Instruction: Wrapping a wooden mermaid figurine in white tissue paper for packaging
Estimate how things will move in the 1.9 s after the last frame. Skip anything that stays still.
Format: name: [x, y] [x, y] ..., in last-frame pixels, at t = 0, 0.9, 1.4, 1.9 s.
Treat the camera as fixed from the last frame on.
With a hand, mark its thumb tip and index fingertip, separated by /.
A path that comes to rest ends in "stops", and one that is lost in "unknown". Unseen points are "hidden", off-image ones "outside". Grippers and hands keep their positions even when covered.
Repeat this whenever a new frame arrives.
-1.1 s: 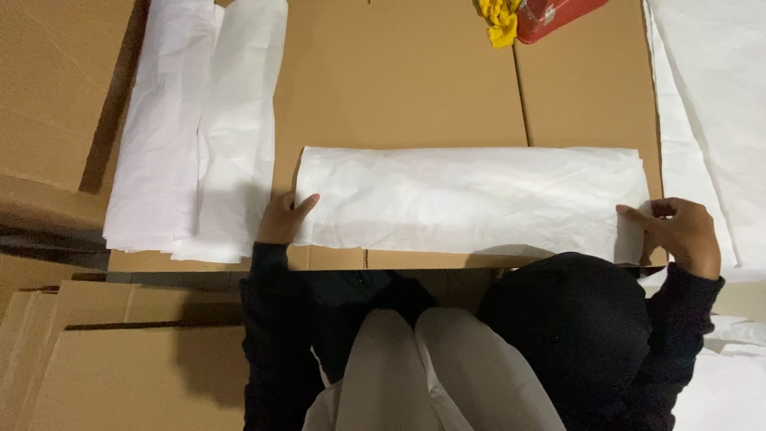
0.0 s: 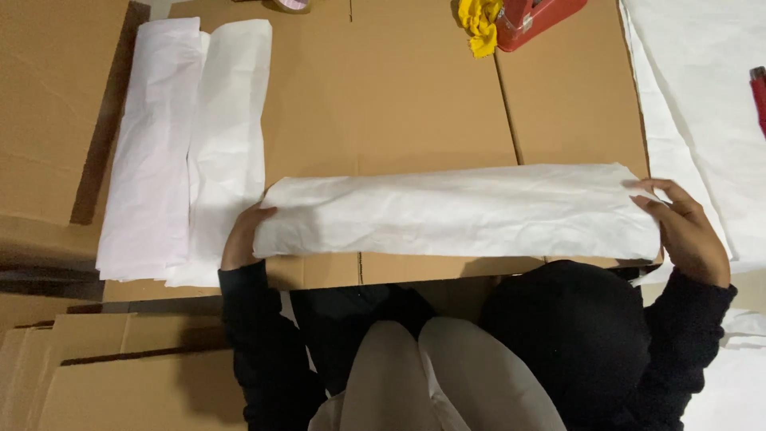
tissue-wrapped mermaid figurine: [457, 215] [475, 140] [458, 143] [448, 138]
left hand: [280, 219]/[279, 206] [288, 149]/[278, 145] [305, 136]/[291, 135] [299, 148]/[289, 122]
right hand: [638, 201]/[640, 188] [650, 159]/[650, 155] [597, 116]/[595, 119] [583, 98]/[586, 92]

